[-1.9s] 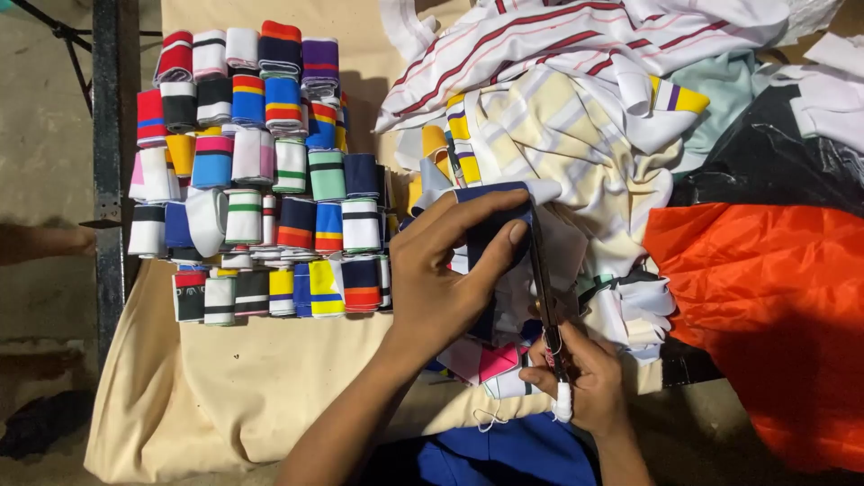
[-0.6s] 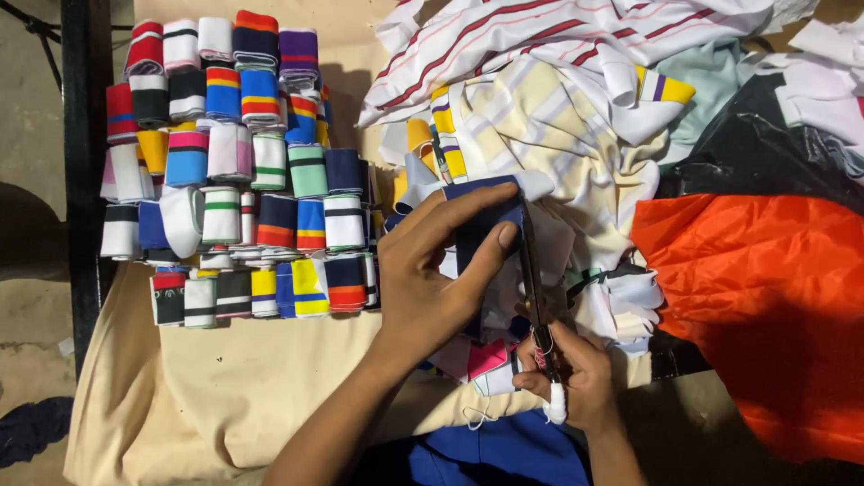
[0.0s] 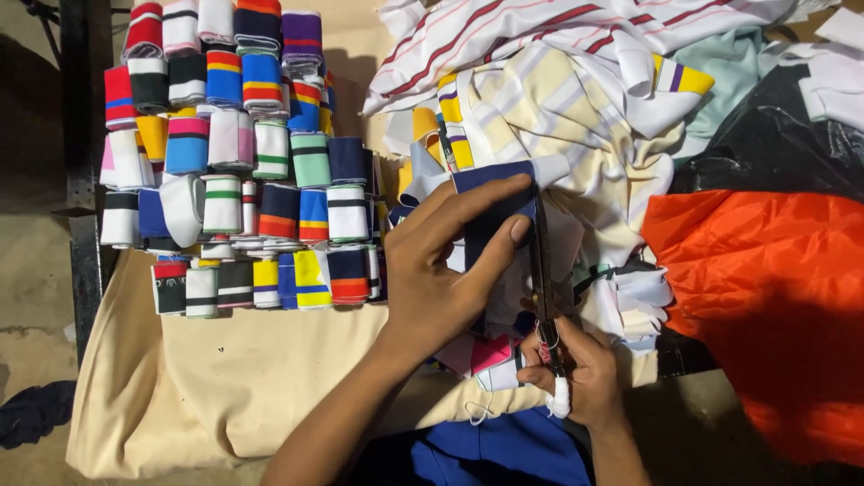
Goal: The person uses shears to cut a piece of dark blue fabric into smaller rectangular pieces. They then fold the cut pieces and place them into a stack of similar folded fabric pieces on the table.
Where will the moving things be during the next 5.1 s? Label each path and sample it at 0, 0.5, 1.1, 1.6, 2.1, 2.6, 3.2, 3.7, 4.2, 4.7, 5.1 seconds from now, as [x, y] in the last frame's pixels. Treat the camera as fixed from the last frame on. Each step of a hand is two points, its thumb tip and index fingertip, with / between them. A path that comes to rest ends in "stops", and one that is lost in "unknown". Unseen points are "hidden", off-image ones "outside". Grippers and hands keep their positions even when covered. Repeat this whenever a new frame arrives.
black tailor's shears with white-wrapped handle: [545, 300] [549, 303] [551, 306] [552, 304] [550, 300] [540, 309] [555, 298] [564, 297] [559, 300] [558, 307] [532, 301]
dark blue fabric piece with white edge: [493, 216] [499, 222] [506, 231] [511, 223] [508, 213] [485, 208] [482, 234] [503, 230] [528, 235] [486, 244] [475, 236]
left hand: [522, 219]/[519, 183] [525, 224]/[525, 188] [535, 234]/[533, 195] [539, 237]/[530, 182] [533, 228]/[525, 175] [499, 209]/[505, 173] [476, 194]/[486, 172] [503, 214]/[508, 183] [530, 220]/[543, 180] [503, 193]/[498, 170] [478, 184]/[475, 161]
right hand: [517, 372]/[533, 360] [516, 374]/[535, 359] [517, 374]/[534, 349] [519, 374]/[536, 355] [516, 364]/[533, 352] [514, 370]/[535, 352] [526, 365]/[545, 297] [534, 361]/[544, 303] [528, 368]/[542, 334] [527, 373]/[541, 302] [512, 375]/[537, 313]

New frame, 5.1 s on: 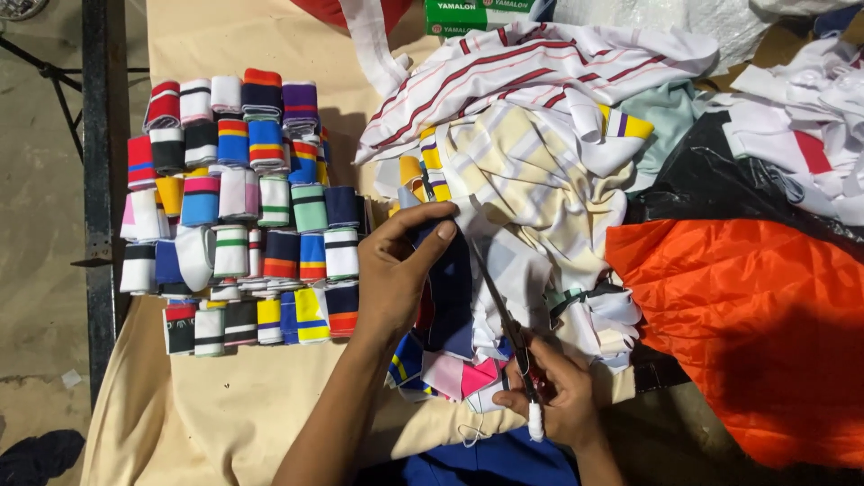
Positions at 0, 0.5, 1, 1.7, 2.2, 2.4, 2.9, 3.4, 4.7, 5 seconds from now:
left hand: [452, 228]/[449, 208] [457, 234]/[466, 209] [457, 244]/[463, 207] [457, 236]/[471, 209] [465, 236]/[473, 212] [459, 240]/[464, 212] [465, 247]/[478, 216] [468, 256]/[476, 213] [461, 246]/[471, 217] [459, 247]/[469, 218]
right hand: [496, 397]/[515, 338] [497, 390]/[509, 332] [493, 387]/[510, 361] [493, 377]/[515, 356] [496, 387]/[513, 360] [492, 391]/[515, 365] [504, 399]/[506, 343] [499, 398]/[519, 384] [494, 399]/[516, 383] [493, 403]/[514, 375]

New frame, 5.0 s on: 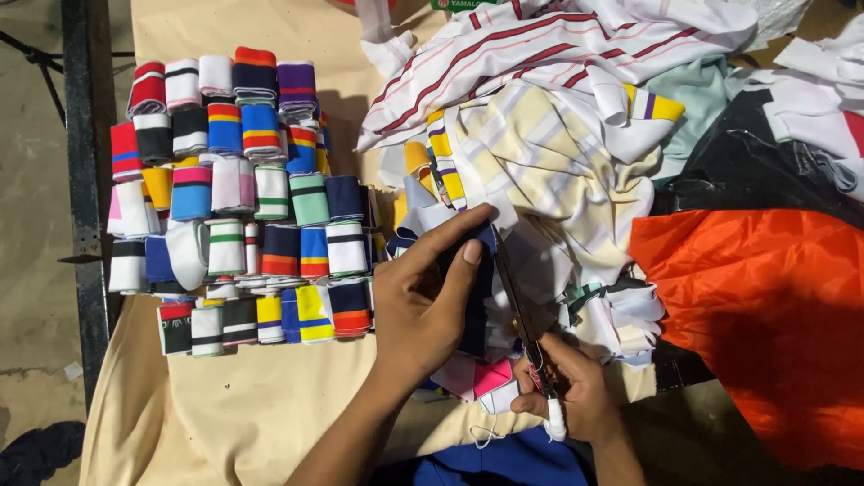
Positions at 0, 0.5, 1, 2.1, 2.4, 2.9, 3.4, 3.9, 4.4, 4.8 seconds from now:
dark blue fabric piece with white edge: [477, 278] [479, 277] [473, 274] [478, 285] [476, 288] [478, 257] [479, 262] stops
left hand: [475, 246]/[485, 213] [475, 245]/[483, 209] [469, 243]/[483, 208] [476, 246]/[486, 202] [478, 255]/[490, 209] [488, 261]/[496, 214] [489, 269]/[493, 219] [489, 265]/[485, 217] [488, 268]/[486, 219] [496, 270]/[495, 221]
right hand: [507, 408]/[529, 377] [505, 400]/[535, 378] [506, 396]/[532, 383] [508, 413]/[532, 391] [508, 410]/[534, 390] [512, 413]/[533, 392] [510, 407]/[533, 388] [511, 406]/[538, 392] stops

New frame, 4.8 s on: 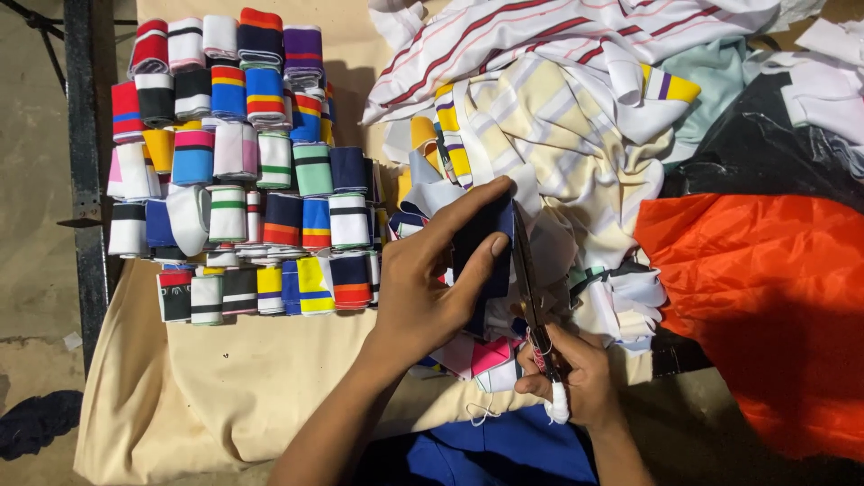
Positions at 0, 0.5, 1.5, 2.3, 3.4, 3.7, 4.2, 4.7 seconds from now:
dark blue fabric piece with white edge: [482, 235] [482, 233] [483, 236] [490, 238] [489, 233] [484, 230] [467, 260] [447, 233]
left hand: [499, 240]/[500, 190] [500, 241]/[501, 191] [500, 245]/[505, 189] [507, 247]/[512, 190] [503, 248]/[512, 184] [499, 233]/[510, 187] [470, 209]/[479, 187] [450, 203]/[444, 156]
right hand: [514, 383]/[536, 373] [514, 387]/[536, 374] [513, 388]/[532, 369] [515, 385]/[530, 369] [514, 383]/[533, 363] [514, 387]/[534, 372] [505, 383]/[512, 308] [513, 373]/[528, 307]

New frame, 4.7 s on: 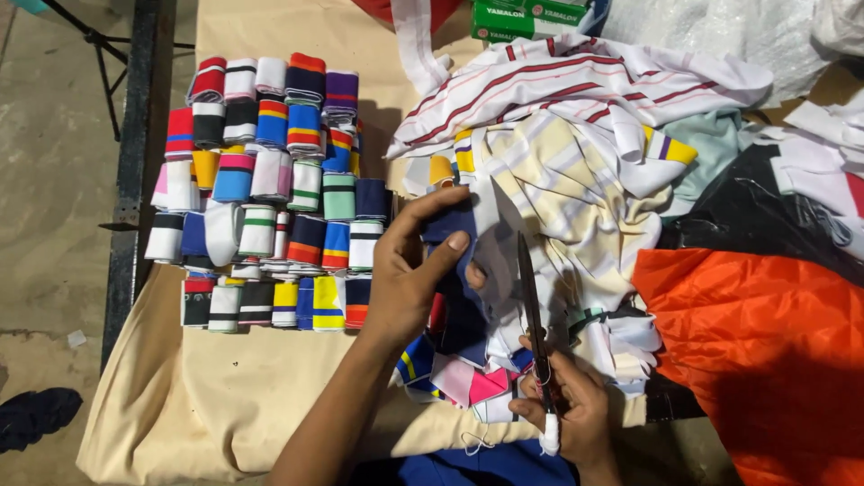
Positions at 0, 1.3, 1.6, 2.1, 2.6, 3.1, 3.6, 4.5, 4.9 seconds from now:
black tailor's shears with white-wrapped handle: [536, 340] [512, 352] [515, 351] [520, 350] [523, 351] [524, 347] stops
dark blue fabric piece with white edge: [458, 263] [454, 269] [456, 271] [461, 269] [456, 252] [464, 257] [473, 256] stops
left hand: [463, 237]/[461, 194] [455, 241]/[461, 195] [451, 243]/[457, 198] [458, 245]/[468, 202] [469, 255]/[475, 206] [480, 261]/[489, 213] [489, 264]/[495, 210] stops
right hand: [509, 402]/[527, 339] [497, 416]/[514, 359] [498, 414]/[509, 349] [500, 413]/[511, 356] [502, 419]/[514, 344] [503, 417]/[516, 376] [500, 405]/[522, 385] [502, 411]/[525, 391] [504, 412]/[525, 386]

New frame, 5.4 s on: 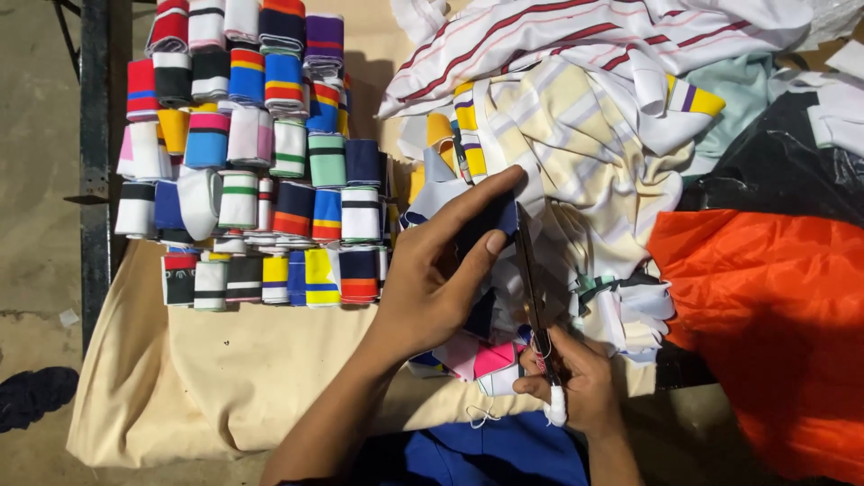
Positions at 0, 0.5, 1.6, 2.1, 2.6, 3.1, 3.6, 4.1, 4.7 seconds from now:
dark blue fabric piece with white edge: [486, 227] [494, 230] [496, 238] [497, 235] [497, 237] [498, 243] stops
left hand: [500, 235]/[515, 176] [507, 241]/[520, 182] [508, 247]/[523, 185] [510, 245]/[520, 178] [508, 250]/[526, 188] [510, 255]/[528, 191] [509, 255]/[529, 191] [510, 261]/[537, 200] [511, 261]/[539, 200]
right hand: [511, 385]/[526, 344] [513, 382]/[535, 368] [518, 392]/[535, 369] [516, 385]/[533, 360] [520, 390]/[542, 373] [522, 396]/[530, 361] [521, 394]/[544, 380] [523, 401]/[532, 361] [524, 402]/[544, 383]

